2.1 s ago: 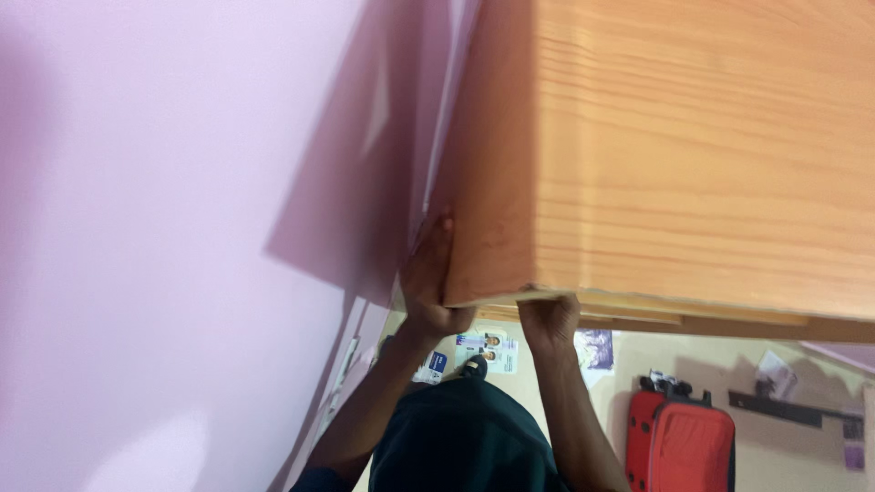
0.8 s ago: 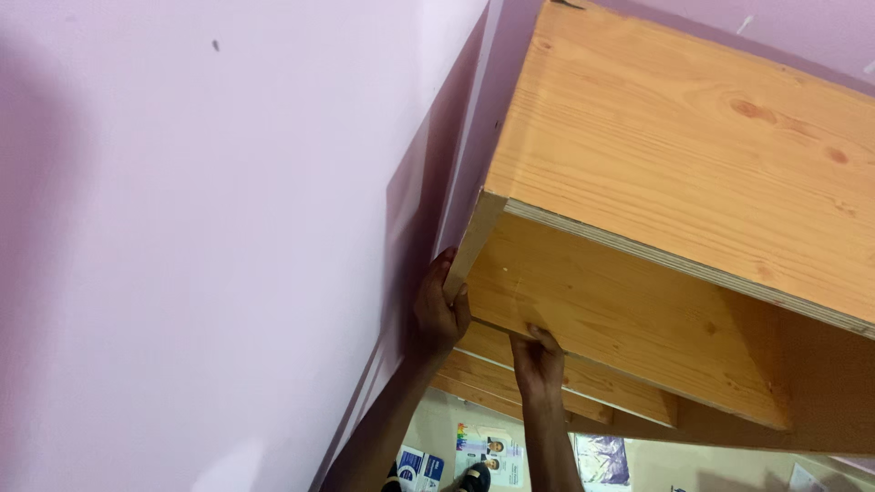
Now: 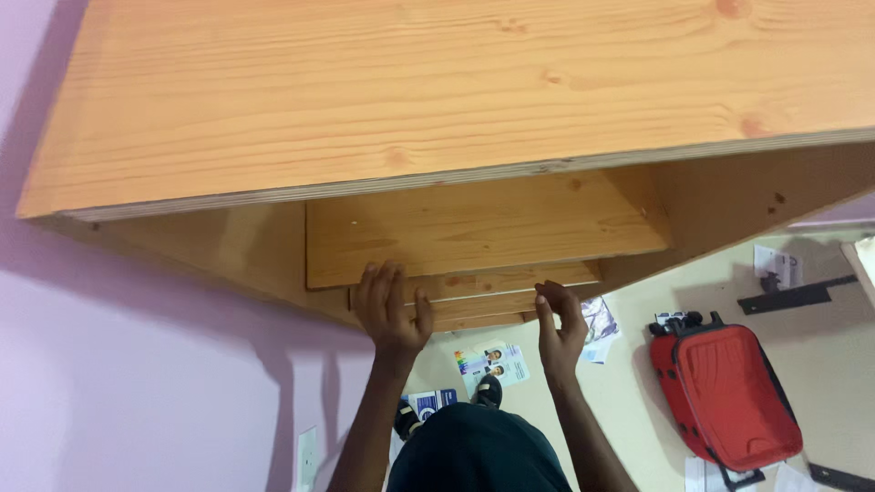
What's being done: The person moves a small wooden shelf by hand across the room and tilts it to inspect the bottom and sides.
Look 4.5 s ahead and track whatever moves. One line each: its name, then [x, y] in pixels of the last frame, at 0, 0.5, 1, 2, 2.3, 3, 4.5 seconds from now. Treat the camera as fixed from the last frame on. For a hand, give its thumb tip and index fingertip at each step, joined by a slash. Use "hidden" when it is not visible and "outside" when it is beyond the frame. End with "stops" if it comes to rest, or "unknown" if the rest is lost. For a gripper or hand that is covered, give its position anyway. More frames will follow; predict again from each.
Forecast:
wooden shelf unit: [465, 184] [488, 197] [482, 199] [500, 221] [486, 222] [482, 220] [569, 204]
left hand: [421, 288]/[401, 266] [463, 253]/[479, 220] [460, 257]/[473, 223] [449, 269]/[473, 225] [453, 269]/[471, 220] [444, 276]/[450, 226] [700, 248]/[662, 247]
right hand: [539, 297]/[542, 285] [548, 240]/[540, 211] [543, 246]/[529, 220] [568, 292]/[563, 269] [630, 428]/[632, 413] [732, 455]/[727, 442] [675, 164]/[656, 147]

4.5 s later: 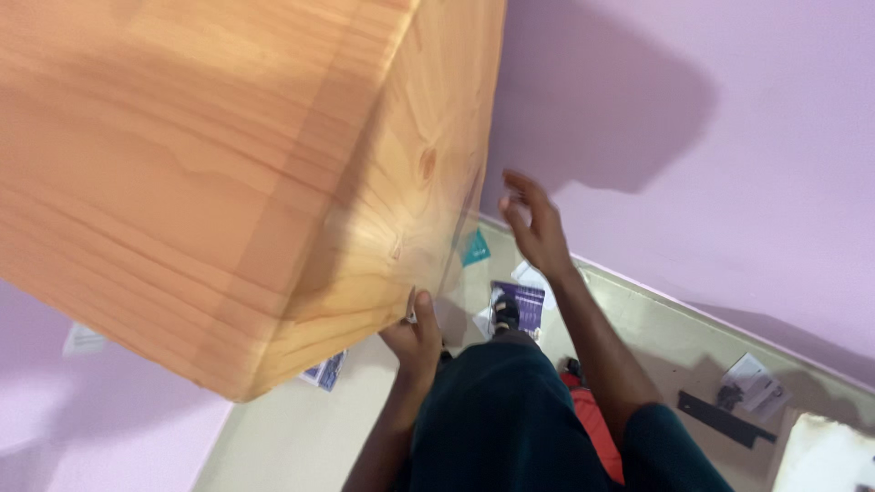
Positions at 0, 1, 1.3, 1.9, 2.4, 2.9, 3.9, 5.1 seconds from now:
wooden shelf unit: [280, 178] [260, 281] [236, 261] [250, 270] [233, 288] [206, 314] [284, 262] [408, 170]
left hand: [423, 298]/[404, 277] [371, 382]/[375, 362] [303, 454]/[316, 424] [294, 468]/[310, 442] [263, 480]/[241, 425] outside/[224, 431] [298, 450]/[311, 416] [379, 456]/[369, 427]
right hand: [504, 201]/[508, 172] [479, 219]/[472, 198] [452, 302]/[445, 280] [456, 334]/[442, 313] [479, 345]/[453, 328] [535, 335]/[523, 332] [530, 408]/[519, 398] [484, 317]/[472, 250]

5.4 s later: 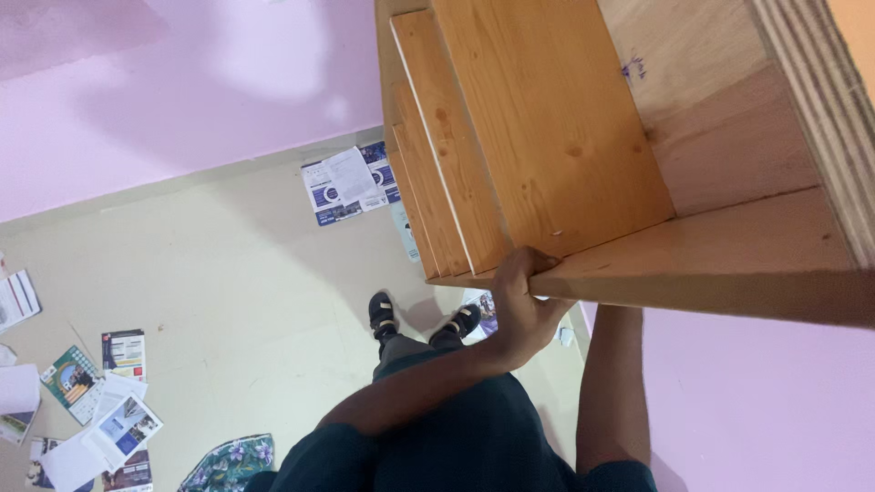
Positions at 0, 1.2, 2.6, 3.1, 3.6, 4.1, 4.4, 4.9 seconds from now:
wooden shelf unit: [602, 150] [577, 179] [499, 162] stops
left hand: [589, 283]/[552, 273] [512, 333]/[490, 314] [304, 362]/[305, 340] [159, 327]/[178, 320] [161, 234]/[178, 233] [199, 117]/[215, 121] [202, 56]/[220, 71] [171, 26]/[190, 53]
right hand: [662, 233]/[661, 190] [581, 267]/[583, 240] [417, 329]/[412, 330] [263, 297]/[264, 298] [290, 234]/[291, 236] [267, 58]/[296, 52] outside outside

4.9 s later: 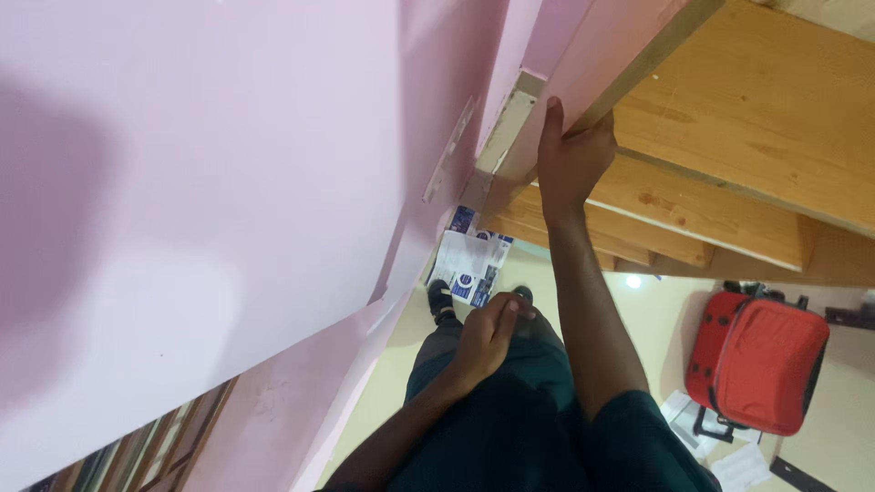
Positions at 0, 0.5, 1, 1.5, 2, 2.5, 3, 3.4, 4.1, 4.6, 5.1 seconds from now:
wooden shelf unit: [690, 137] [710, 165] [733, 191] [726, 292] [721, 284] [637, 220] [623, 213] [639, 199] [639, 260] [574, 185] [601, 209]
left hand: [515, 304]/[527, 307] [511, 295]/[526, 295] [521, 130]/[511, 97] [561, 185]/[561, 158] [539, 222]/[544, 193] [544, 217]/[538, 176] [514, 196]/[525, 171] [520, 210]/[530, 179] [561, 305]/[548, 264] [541, 335]/[531, 284] outside/[602, 484]
right hand: [554, 101]/[582, 94] [557, 149]/[569, 142] [552, 289]/[560, 292] [581, 379]/[592, 366] [574, 410]/[580, 404] [596, 432]/[616, 379] [586, 413]/[608, 373] [575, 379]/[601, 375] [611, 431]/[660, 443] [621, 473]/[643, 461] outside/[660, 475]

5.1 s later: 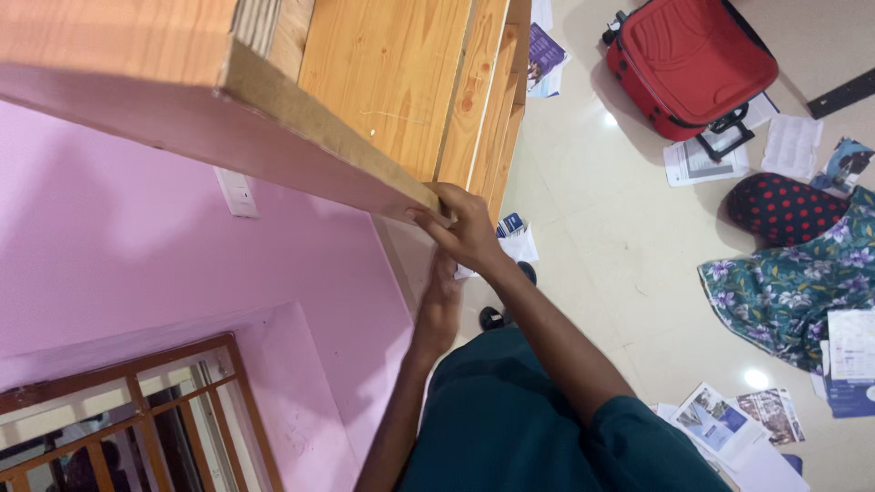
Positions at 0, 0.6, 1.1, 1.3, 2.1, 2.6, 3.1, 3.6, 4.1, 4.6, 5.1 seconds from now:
wooden shelf unit: [335, 96] [352, 88] [352, 88] [352, 88] [352, 88] [352, 88] [351, 84] [363, 95] [411, 75] outside outside
left hand: [454, 282]/[442, 241] [482, 341]/[476, 318] [642, 260]/[622, 246] [729, 247]/[702, 227] outside outside outside outside outside outside outside
right hand: [412, 216]/[418, 190] [614, 284]/[611, 276] [751, 348]/[745, 357] [805, 279]/[793, 281] [770, 87]/[765, 102] outside outside outside outside outside outside

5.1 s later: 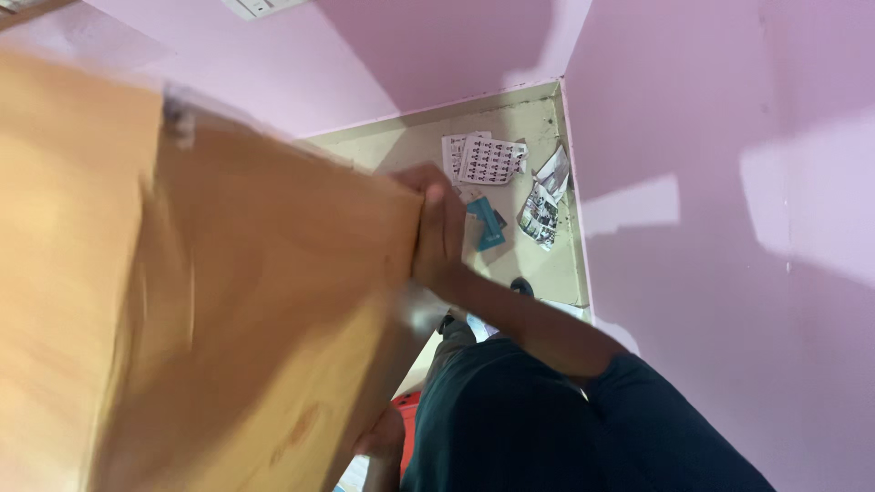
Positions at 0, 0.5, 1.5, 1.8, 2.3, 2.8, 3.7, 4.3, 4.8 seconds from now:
wooden shelf unit: [205, 287] [210, 255] [364, 220] [303, 243] [315, 221] [118, 270] [5, 242] [22, 214] [114, 265]
left hand: [373, 421]/[361, 384] [396, 379]/[396, 335] [411, 395]/[384, 346] [331, 458]/[332, 419] [279, 464]/[280, 433] [133, 408]/[134, 383] [27, 354]/[48, 328] [16, 296]/[41, 281] [13, 172]/[46, 164]
right hand: [440, 190]/[394, 192] [417, 76]/[384, 113] [473, 356]/[471, 307] [372, 385]/[429, 362] [418, 321]/[467, 335] [153, 340]/[152, 326] outside [12, 270]/[29, 268] [65, 297]/[96, 272]

